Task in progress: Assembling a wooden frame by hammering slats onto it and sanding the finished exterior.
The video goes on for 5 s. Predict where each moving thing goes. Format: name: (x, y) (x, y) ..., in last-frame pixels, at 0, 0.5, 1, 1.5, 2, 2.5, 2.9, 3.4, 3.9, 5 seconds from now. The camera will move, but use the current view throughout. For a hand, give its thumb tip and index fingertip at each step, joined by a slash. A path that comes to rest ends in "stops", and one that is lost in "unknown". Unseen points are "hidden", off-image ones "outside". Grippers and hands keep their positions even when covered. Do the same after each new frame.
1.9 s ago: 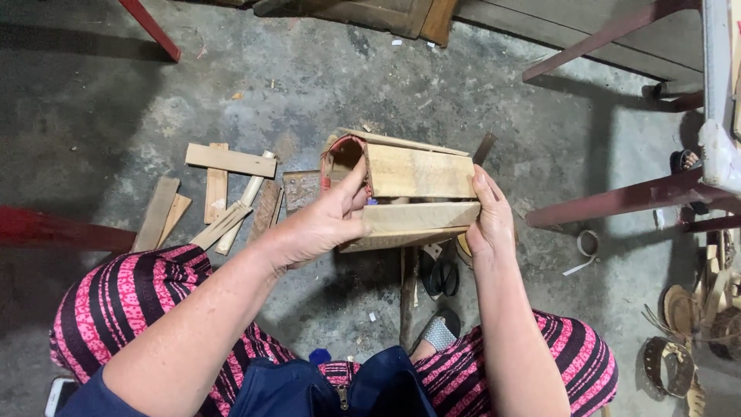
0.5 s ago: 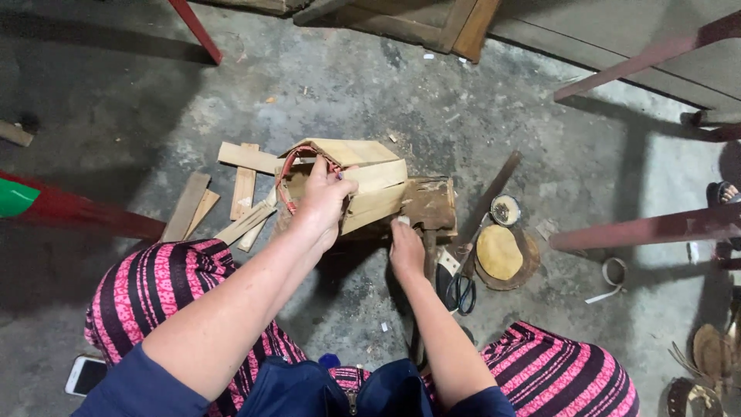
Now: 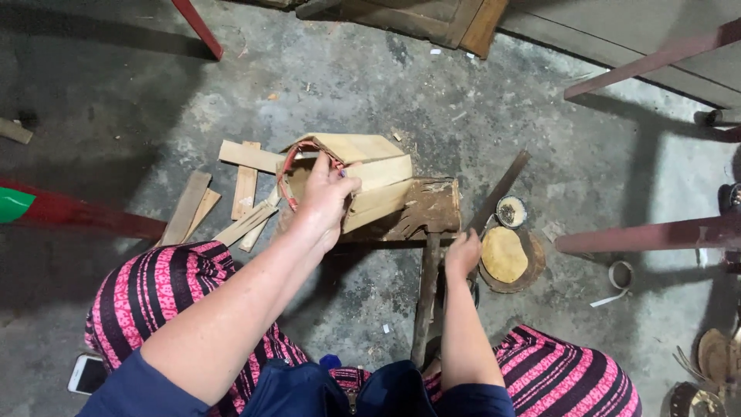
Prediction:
slatted wooden barrel frame with red hoops: (346, 180) (352, 186) (361, 186) (364, 183) (365, 182) (366, 177) (361, 177) (365, 177) (368, 176) (371, 170)
left hand: (358, 187)/(325, 144) (384, 230)/(378, 165) (379, 237)/(401, 175) (384, 238)/(407, 180) (387, 238)/(407, 182) (390, 230)/(411, 188) (377, 223)/(404, 193) (374, 223)/(397, 194) (380, 242)/(369, 265) (367, 219)/(358, 219)
right hand: (465, 233)/(471, 229) (409, 204)/(401, 183) (402, 223)/(415, 188) (411, 225)/(416, 191) (409, 221)/(417, 191) (407, 222)/(415, 189) (390, 224)/(401, 196) (397, 206)/(400, 200) (399, 203)/(402, 199) (404, 211)/(415, 203)

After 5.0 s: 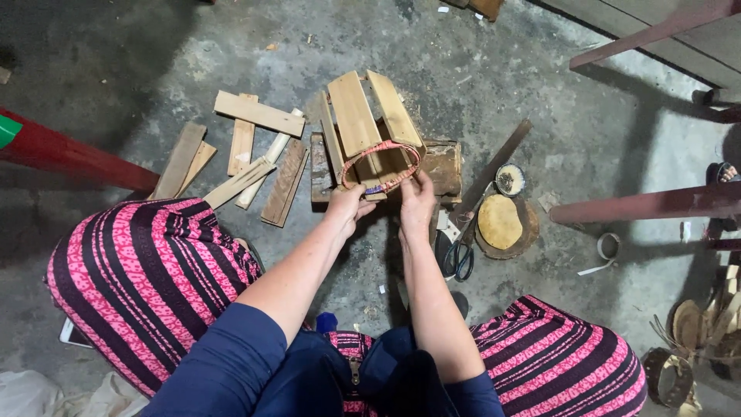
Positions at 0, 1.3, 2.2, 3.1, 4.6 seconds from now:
left hand: (365, 186)/(355, 186) (355, 170)/(344, 180) (357, 163)/(346, 181) (359, 182)/(350, 185) (357, 179)/(353, 182)
right hand: (405, 178)/(416, 170) (378, 196)/(376, 196) (378, 194)/(377, 194) (385, 182)/(382, 193) (385, 173)/(390, 172)

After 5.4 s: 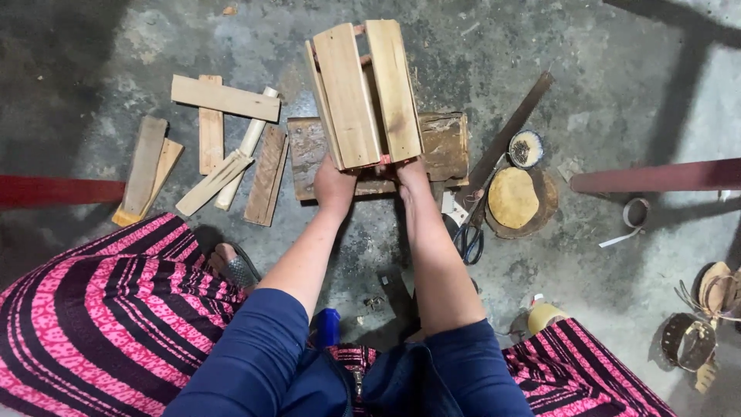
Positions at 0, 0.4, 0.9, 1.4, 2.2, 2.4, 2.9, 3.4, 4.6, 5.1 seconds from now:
claw hammer with wooden handle: hidden hidden (429, 238) (428, 240) (429, 236) (429, 236) (429, 236) (428, 242) (385, 245) (390, 246)
right hand: (383, 145)/(396, 132) (407, 170)/(426, 159) (421, 222)/(441, 203) (420, 220)/(440, 200) (414, 170)/(431, 153) (381, 186)/(388, 173) (373, 206)/(379, 185) (416, 234)/(448, 215) (369, 215)/(383, 215) (371, 219)/(388, 211)

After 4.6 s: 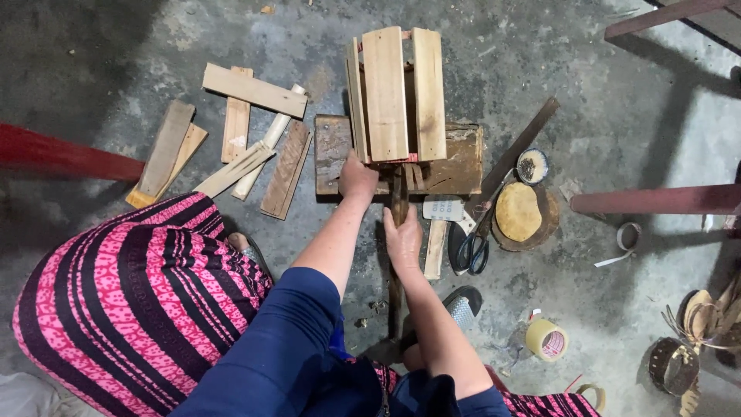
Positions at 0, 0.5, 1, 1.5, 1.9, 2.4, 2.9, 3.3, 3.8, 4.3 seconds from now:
claw hammer with wooden handle: (398, 241) (402, 243) (420, 244) (417, 239) (411, 241) (405, 244) (405, 244) (405, 244) (405, 244) (415, 239)
left hand: (372, 166)/(358, 156) (373, 169)/(361, 157) (376, 165)/(368, 163) (373, 154)/(368, 156) (371, 151)/(366, 156) (376, 159)/(370, 160) (381, 156)/(374, 159) (381, 153)/(376, 156) (381, 160)/(375, 155) (382, 159)/(376, 157)
right hand: (384, 211)/(397, 212) (386, 214)/(402, 209) (410, 222)/(428, 217) (402, 195)/(413, 182) (392, 162)/(395, 157) (399, 168)/(402, 173) (398, 173)/(404, 173) (397, 163)/(403, 164) (395, 166)/(406, 165) (403, 235)/(424, 218)

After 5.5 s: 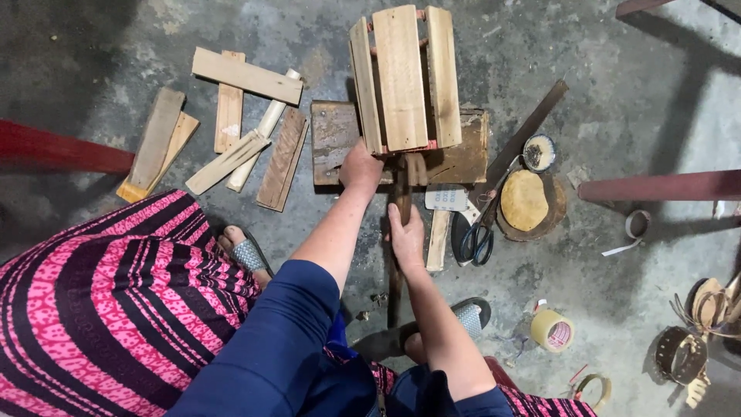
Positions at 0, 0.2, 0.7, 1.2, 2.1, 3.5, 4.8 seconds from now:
claw hammer with wooden handle: (401, 232) (401, 227) (406, 234) (420, 236) (408, 234) (408, 234) (422, 240)
left hand: (383, 154)/(373, 151) (383, 156)/(375, 152) (381, 153)/(371, 154) (377, 151)/(369, 153) (384, 148)/(372, 154) (381, 182)/(381, 184) (374, 175)/(371, 181)
right hand: (391, 205)/(393, 218) (394, 207)/(395, 221) (399, 210)/(402, 220) (409, 222)/(423, 219) (399, 162)/(402, 164) (406, 163)/(407, 156) (411, 219)/(428, 203)

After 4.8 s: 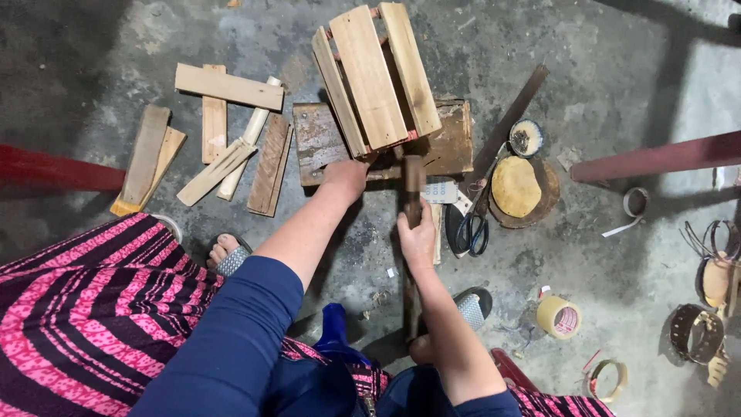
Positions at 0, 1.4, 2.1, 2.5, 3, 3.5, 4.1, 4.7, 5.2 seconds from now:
claw hammer with wooden handle: (412, 234) (396, 225) (395, 223) (394, 222) (400, 234) (400, 233) (392, 225) stops
right hand: (399, 214)/(416, 197) (388, 194)/(398, 189) (389, 195)/(398, 193) (387, 195)/(395, 191) (398, 203)/(401, 206) (395, 202)/(401, 205) (385, 192)/(395, 184) stops

